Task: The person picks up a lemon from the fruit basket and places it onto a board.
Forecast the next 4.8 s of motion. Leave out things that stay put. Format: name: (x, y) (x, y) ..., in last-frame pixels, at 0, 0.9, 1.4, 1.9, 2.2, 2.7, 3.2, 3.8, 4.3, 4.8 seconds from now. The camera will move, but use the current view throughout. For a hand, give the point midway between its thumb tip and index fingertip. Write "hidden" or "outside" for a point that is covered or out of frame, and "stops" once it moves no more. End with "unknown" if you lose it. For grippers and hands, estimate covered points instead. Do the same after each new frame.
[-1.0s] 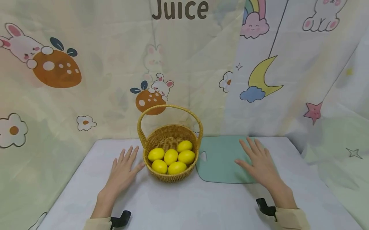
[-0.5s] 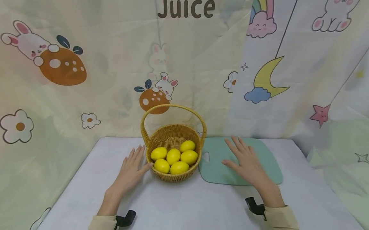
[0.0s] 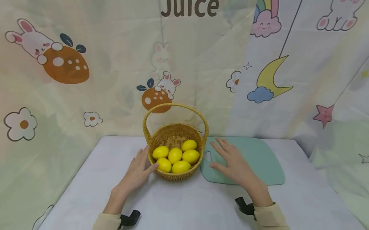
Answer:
yellow lemon: (191, 157) (191, 157) (187, 157) (185, 157) (186, 157) (187, 154) (195, 151) (210, 145) (217, 141) (217, 142)
right hand: (212, 154) (186, 155) (189, 156) (187, 158) (187, 157) (189, 154) (196, 152) (209, 145) (218, 142) (218, 142)

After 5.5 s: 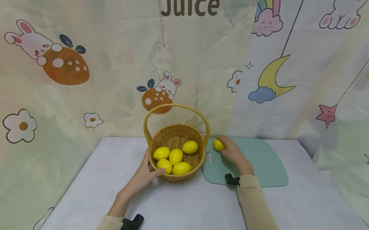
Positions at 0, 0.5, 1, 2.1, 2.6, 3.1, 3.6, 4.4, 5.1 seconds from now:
yellow lemon: (182, 169) (182, 169) (182, 169) (182, 169) (182, 169) (180, 169) (179, 168) (181, 163) (197, 150)
right hand: (222, 144) (223, 143) (223, 134) (201, 140) (182, 161) (177, 167) (178, 169) (181, 165) (196, 153)

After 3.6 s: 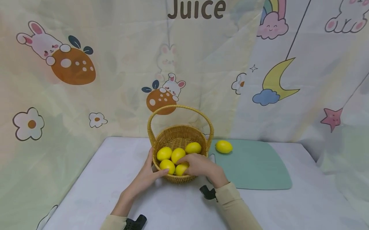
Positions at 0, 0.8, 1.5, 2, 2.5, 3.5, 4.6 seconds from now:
yellow lemon: (182, 169) (184, 164) (201, 151) (214, 145) (230, 140) (241, 145) (241, 147)
right hand: (181, 170) (184, 166) (200, 154) (213, 147) (229, 141) (241, 144) (244, 147)

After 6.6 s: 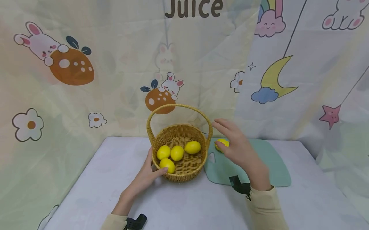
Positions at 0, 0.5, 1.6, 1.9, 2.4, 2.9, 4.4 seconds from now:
yellow lemon: (193, 148) (193, 148) (189, 148) (189, 147) (190, 153) (191, 154) (201, 148)
right hand: (215, 135) (194, 145) (190, 151) (191, 151) (192, 154) (193, 156) (201, 149)

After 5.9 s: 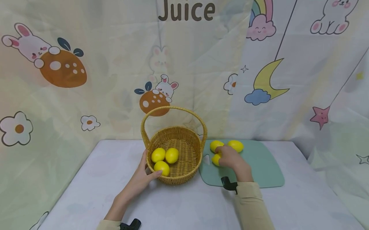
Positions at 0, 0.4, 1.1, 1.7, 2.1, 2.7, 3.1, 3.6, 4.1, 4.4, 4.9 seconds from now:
yellow lemon: (161, 169) (161, 169) (161, 169) (161, 169) (161, 169) (161, 169) (161, 169) (166, 170) (167, 170) (169, 169) (177, 161)
right hand: (220, 158) (220, 157) (220, 152) (210, 149) (192, 156) (176, 165) (166, 168) (167, 174) (166, 172) (169, 171) (175, 162)

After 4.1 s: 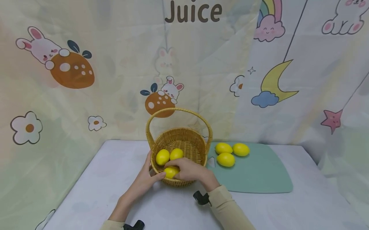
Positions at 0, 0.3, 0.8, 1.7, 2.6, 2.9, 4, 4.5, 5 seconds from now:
yellow lemon: (171, 172) (174, 171) (181, 163) (209, 153) (234, 150) (238, 152) (243, 160) stops
right hand: (170, 174) (174, 173) (180, 164) (208, 154) (235, 150) (240, 153) (247, 159) (248, 156) (241, 149)

